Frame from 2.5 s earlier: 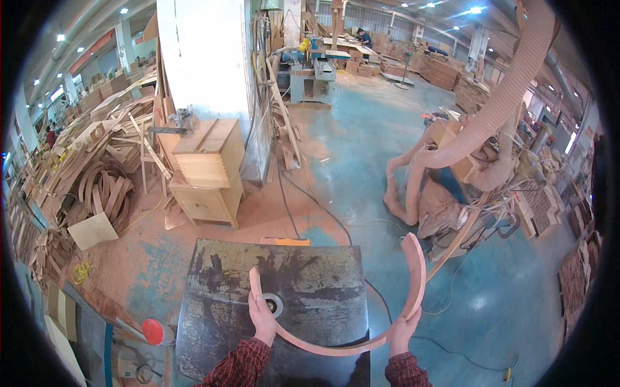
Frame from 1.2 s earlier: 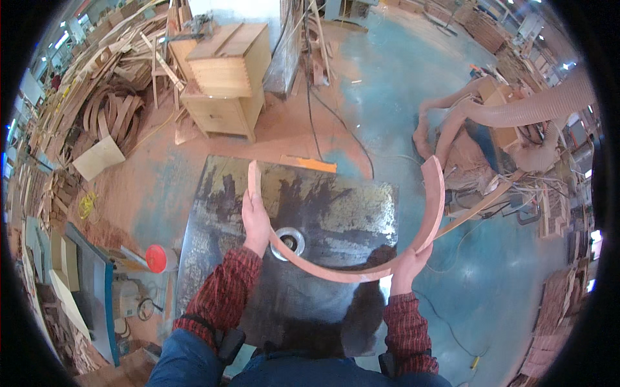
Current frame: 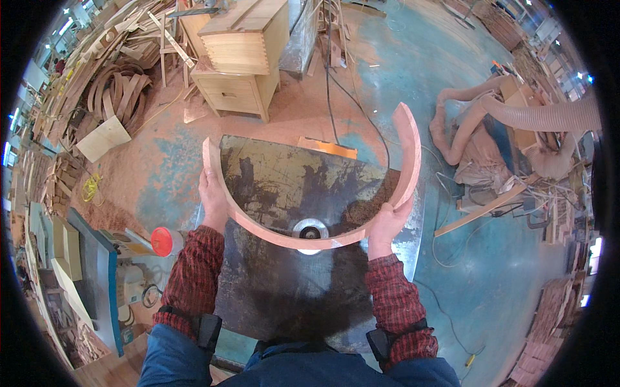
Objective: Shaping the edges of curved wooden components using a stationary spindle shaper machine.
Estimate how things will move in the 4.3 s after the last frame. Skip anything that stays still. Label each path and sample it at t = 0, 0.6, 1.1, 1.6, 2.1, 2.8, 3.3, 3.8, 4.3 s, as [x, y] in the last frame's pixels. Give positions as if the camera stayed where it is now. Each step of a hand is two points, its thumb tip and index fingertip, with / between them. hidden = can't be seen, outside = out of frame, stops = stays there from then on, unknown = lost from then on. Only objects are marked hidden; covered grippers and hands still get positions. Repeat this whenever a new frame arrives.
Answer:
curved semicircular wooden piece: [312, 244] [285, 251] [270, 270] [272, 290] [273, 298] [278, 306] [270, 326] [264, 342] [254, 349]
left hand: [209, 169]/[213, 164] [177, 196]/[181, 190] [162, 233]/[166, 225] [214, 277]/[194, 260] [295, 295]/[281, 295] [293, 310]/[281, 304] [282, 333]/[270, 327] [283, 344]/[272, 340] [276, 345]/[268, 343]
right hand: [387, 206]/[410, 192] [354, 200]/[377, 184] [329, 208]/[351, 189] [315, 226]/[336, 204] [311, 223]/[324, 203] [292, 152]/[289, 132] [299, 180]/[297, 158] [306, 205]/[307, 183] [316, 229]/[316, 205]

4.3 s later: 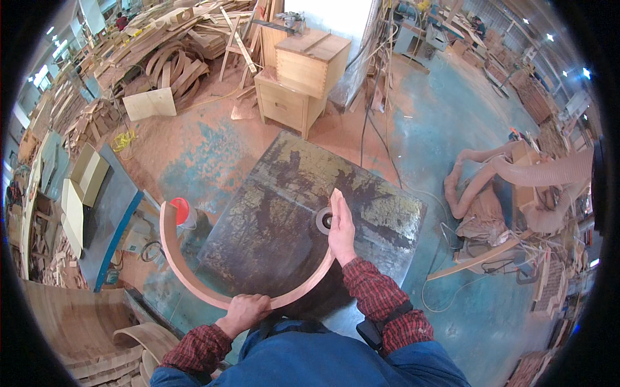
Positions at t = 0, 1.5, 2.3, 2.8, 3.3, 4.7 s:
curved semicircular wooden piece: [252, 306] [239, 313] [415, 133] [329, 307] [333, 303] [380, 330]
left hand: [271, 310]/[264, 307] [250, 319]/[246, 314] [302, 315]/[304, 292] [252, 253]/[253, 243] [256, 220]/[253, 215] [321, 244]/[316, 232]
right hand: [337, 215]/[342, 197] [331, 243]/[342, 226] [350, 322]/[354, 265] [293, 295]/[303, 288] [329, 294]/[338, 281] [422, 321]/[435, 313]

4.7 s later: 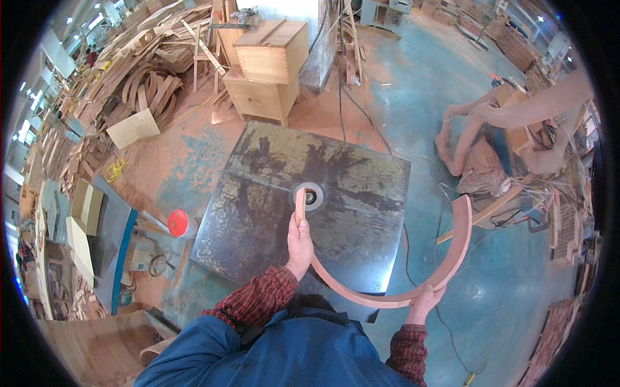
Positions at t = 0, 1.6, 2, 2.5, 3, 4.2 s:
curved semicircular wooden piece: [383, 302] [407, 281] [414, 271] [416, 263] [411, 248] [343, 206]
left hand: [303, 221]/[297, 211] [312, 202]/[302, 191] [313, 196]/[304, 186] [314, 193]/[302, 184] [305, 173]/[297, 168] [255, 138]/[254, 138]
right hand: [429, 286]/[443, 276] [440, 260]/[448, 256] [438, 252]/[448, 250] [439, 246]/[448, 243] [439, 232]/[445, 230] [391, 186]/[404, 180]

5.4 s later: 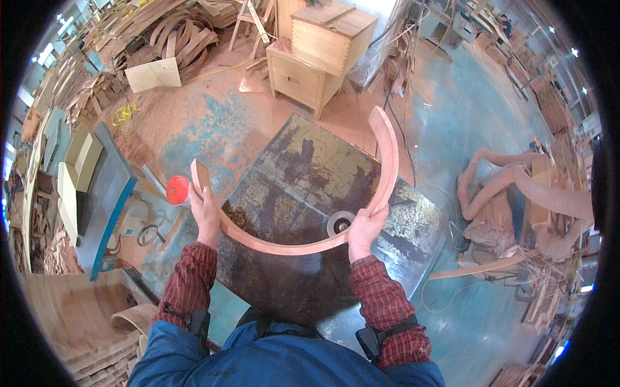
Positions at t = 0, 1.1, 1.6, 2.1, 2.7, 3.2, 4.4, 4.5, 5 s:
curved semicircular wooden piece: [310, 249] [293, 276] [287, 289] [270, 311] [257, 327] [251, 331] [287, 333] stops
left hand: [205, 188]/[192, 181] [308, 283]/[296, 277] [289, 301]/[281, 291] [266, 319]/[257, 310] [248, 330]/[245, 323] [244, 336]/[242, 324] [320, 249]/[320, 236] [317, 237]/[317, 228] [305, 219]/[299, 216]
right hand: [364, 212]/[384, 198] [361, 162]/[369, 147] [356, 173]/[362, 154] [351, 211]/[362, 191] [349, 245]/[364, 226] [346, 257]/[363, 239] [288, 331]/[285, 324] [270, 345]/[267, 337] [221, 362]/[223, 351]

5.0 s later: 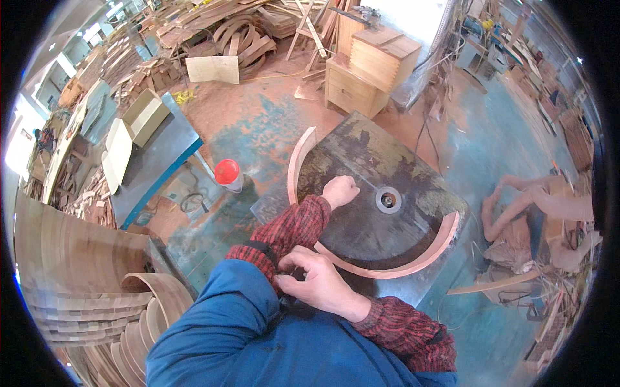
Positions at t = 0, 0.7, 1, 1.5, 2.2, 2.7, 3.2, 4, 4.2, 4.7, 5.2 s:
curved semicircular wooden piece: [341, 264] [341, 264] [341, 264] [341, 264] [341, 264] [341, 264] [341, 264] [337, 259] [346, 262] [371, 267] [454, 251]
left hand: [357, 190]/[352, 189] [348, 204]/[345, 202] [348, 212]/[345, 209] [349, 163]/[353, 166] [347, 184]/[346, 185] [350, 169]/[351, 171] [334, 167]/[340, 168] [292, 187]/[288, 172] [289, 196]/[284, 174] [284, 194]/[288, 174] [358, 191]/[364, 181]
right hand: [277, 278]/[282, 268] [284, 269]/[282, 277] [292, 230]/[289, 241] [304, 262]/[306, 269] [315, 230]/[315, 238] [301, 245]/[311, 230] [284, 252]/[294, 236] [413, 263]/[417, 260] [417, 269]/[425, 262] [471, 264]/[464, 246] [417, 242]/[445, 230]

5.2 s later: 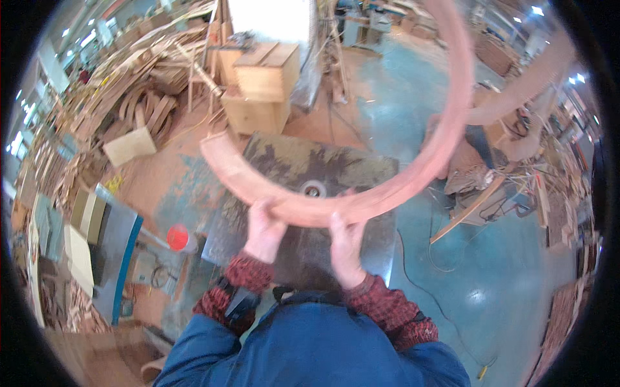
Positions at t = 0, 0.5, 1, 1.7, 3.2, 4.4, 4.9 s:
curved semicircular wooden piece: [373, 203] [453, 187] [380, 200] [367, 230] [425, 225] stops
left hand: [272, 198]/[276, 188] [295, 232]/[300, 233] [312, 219]/[315, 192] [273, 232]/[263, 228] [356, 185]/[356, 182] [353, 186]/[352, 182] [347, 187]/[346, 184]
right hand: [335, 214]/[363, 191] [482, 151]/[472, 146] [416, 236]/[416, 224] [399, 279]/[402, 268] [440, 307]/[425, 307] stops

